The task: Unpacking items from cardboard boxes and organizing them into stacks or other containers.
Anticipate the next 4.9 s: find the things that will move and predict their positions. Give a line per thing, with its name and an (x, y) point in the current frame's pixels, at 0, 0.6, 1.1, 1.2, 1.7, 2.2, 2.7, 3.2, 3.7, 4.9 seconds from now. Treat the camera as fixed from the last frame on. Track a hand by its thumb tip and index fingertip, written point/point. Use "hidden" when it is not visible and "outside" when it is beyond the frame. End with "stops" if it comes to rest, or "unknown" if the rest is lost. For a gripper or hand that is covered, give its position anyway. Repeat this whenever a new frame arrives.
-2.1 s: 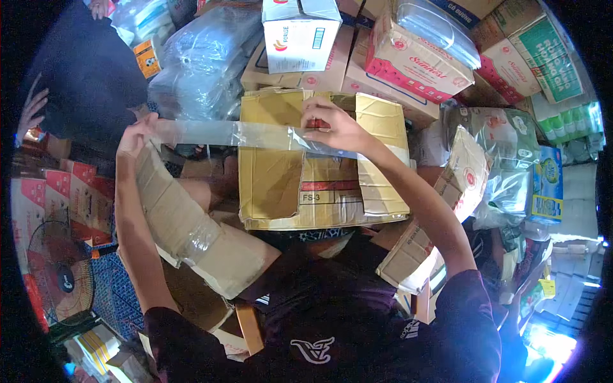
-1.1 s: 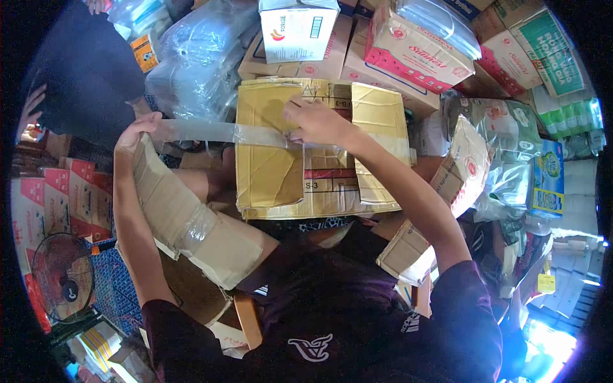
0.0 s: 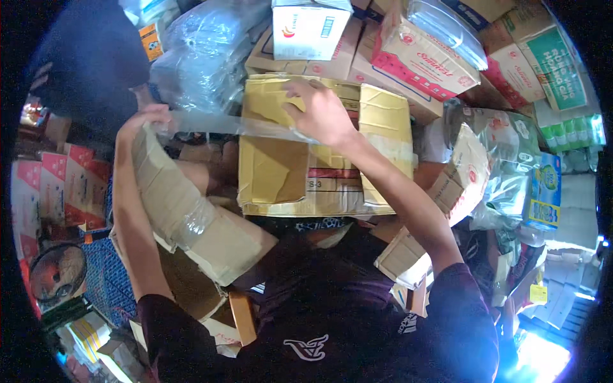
strip of clear packing tape: (244, 126) (211, 135) (201, 120) (201, 119) (203, 119) (207, 121) (220, 132) (222, 134) (223, 136) (256, 136)
left hand: (162, 119)/(164, 107) (168, 119)/(177, 110) (159, 86)/(176, 91) (164, 90)/(177, 92) (188, 110)/(196, 107) (190, 115)/(191, 116) (176, 126)/(177, 126) (170, 120)/(167, 123) (147, 119)/(141, 119) (203, 81)/(210, 82)
right hand: (293, 106)/(293, 87) (177, 131)/(181, 122) (186, 108)/(188, 104) (188, 107)/(189, 104) (197, 104)/(196, 101) (207, 110)/(201, 107) (215, 121)/(218, 115) (226, 123)/(226, 122) (216, 131)/(214, 117) (220, 141)/(217, 133)

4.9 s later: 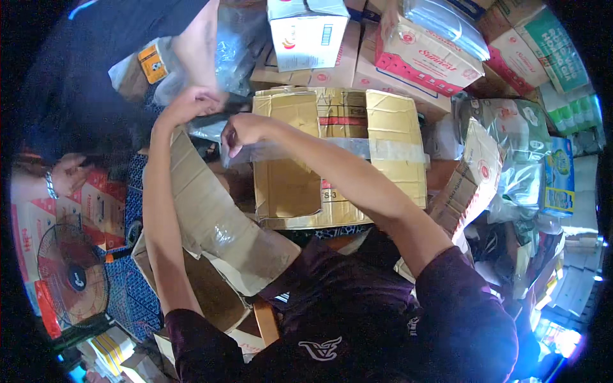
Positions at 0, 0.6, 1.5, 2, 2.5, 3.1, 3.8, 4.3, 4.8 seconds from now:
yellow cardboard box: (339, 158) (339, 158) (338, 151) (332, 152) (334, 159) (330, 160) (331, 159) (329, 162) (326, 156)
strip of clear packing tape: (268, 151) (291, 146) (318, 149) (314, 153) (315, 162) (322, 160) (316, 162) (312, 163) (315, 159)
left hand: (211, 102)/(217, 101) (224, 121)/(215, 115) (274, 145)/(264, 146) (263, 154)/(254, 168) (330, 174)/(306, 157) (306, 179)/(295, 161) (277, 175)/(241, 170) (273, 172)/(253, 179) (257, 171)/(255, 184)
right hand: (234, 159)/(229, 151) (235, 148)/(235, 128) (396, 152)/(408, 152) (392, 147)/(401, 152) (386, 153)/(404, 139) (390, 163)/(398, 145) (396, 175)/(403, 173) (388, 171)/(395, 167) (384, 170)/(397, 155)

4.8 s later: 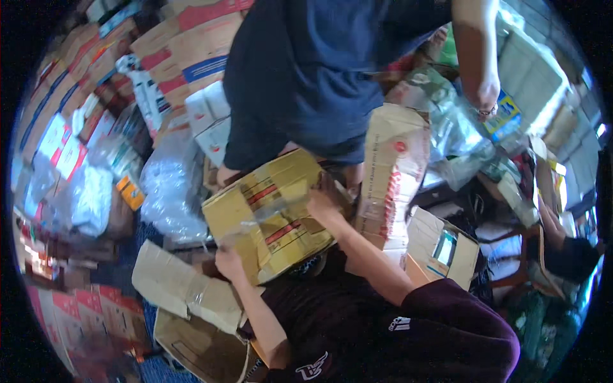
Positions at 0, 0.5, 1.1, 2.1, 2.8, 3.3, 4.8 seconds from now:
right hand: (308, 201)/(315, 186) (305, 195)/(320, 183) (310, 180)/(326, 173) (302, 188)/(324, 174) (294, 202)/(319, 187) (296, 200)/(316, 183) (297, 196)/(317, 184)

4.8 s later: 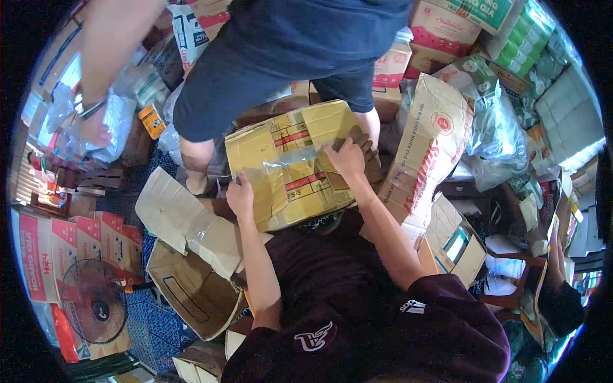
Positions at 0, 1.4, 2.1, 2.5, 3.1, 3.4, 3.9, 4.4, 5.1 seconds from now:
yellow cardboard box: (299, 165) (296, 165) (292, 160) (304, 158) (305, 135) (307, 149) (309, 150) (307, 100) (341, 7)
strip of clear packing tape: (284, 160) (281, 160) (281, 158) (298, 154) (305, 123) (302, 135) (302, 132) (313, 88) outside
right hand: (328, 147)/(351, 141) (337, 126)/(355, 133) (340, 127)/(352, 130) (347, 123)/(358, 127) (357, 108)/(358, 117) (351, 123)/(367, 129) (351, 124)/(365, 130) (389, 88)/(396, 96) outside

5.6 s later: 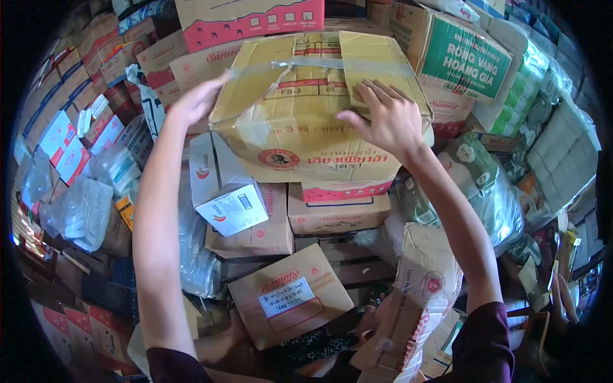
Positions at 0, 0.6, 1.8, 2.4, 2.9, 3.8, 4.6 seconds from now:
yellow cardboard box: (321, 105) (328, 96) (333, 116) stops
strip of clear packing tape: (297, 63) (317, 39) (291, 52) hidden hidden hidden hidden
white Forise carton: (225, 187) (225, 187) (225, 181) (217, 204) (217, 213) (221, 226) (234, 261)
left hand: (228, 73)/(240, 83) (289, 139)/(272, 119) (202, 191)/(205, 197) (230, 230)/(235, 239) (199, 251)/(203, 250) (179, 267)/(178, 265) (179, 268)/(183, 268)
right hand: (344, 115)/(364, 87) (375, 57)/(382, 51) (320, 227)/(321, 220) (232, 222)/(250, 234) (240, 218)/(255, 227) (268, 204)/(290, 208) (288, 272)/(301, 282)

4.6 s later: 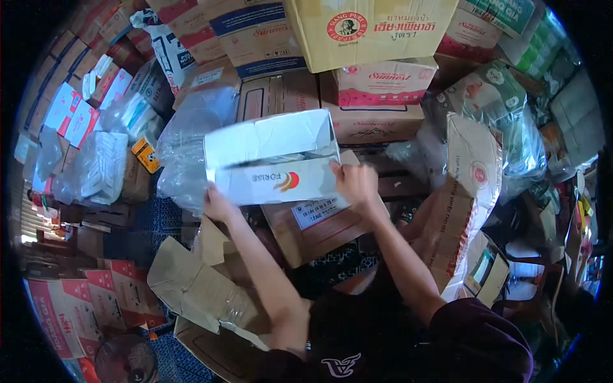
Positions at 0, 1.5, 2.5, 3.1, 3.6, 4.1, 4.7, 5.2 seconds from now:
white Forise carton: (273, 158) (311, 206) (323, 223) (328, 232) (336, 250) (335, 250) (333, 243) (330, 235)
left hand: (209, 182)/(212, 183) (297, 242)/(271, 240) (315, 266)/(308, 250) (319, 271)/(316, 261) (334, 291)/(332, 286) (363, 299)/(340, 273) (354, 294)/(341, 276) (329, 260)/(324, 259)
right hand: (332, 166)/(344, 179) (361, 171)/(371, 166) (332, 211)/(338, 197) (361, 255)/(351, 245) (371, 276)/(365, 268) (373, 233)/(371, 213) (350, 200)/(350, 167) (357, 201)/(357, 167)

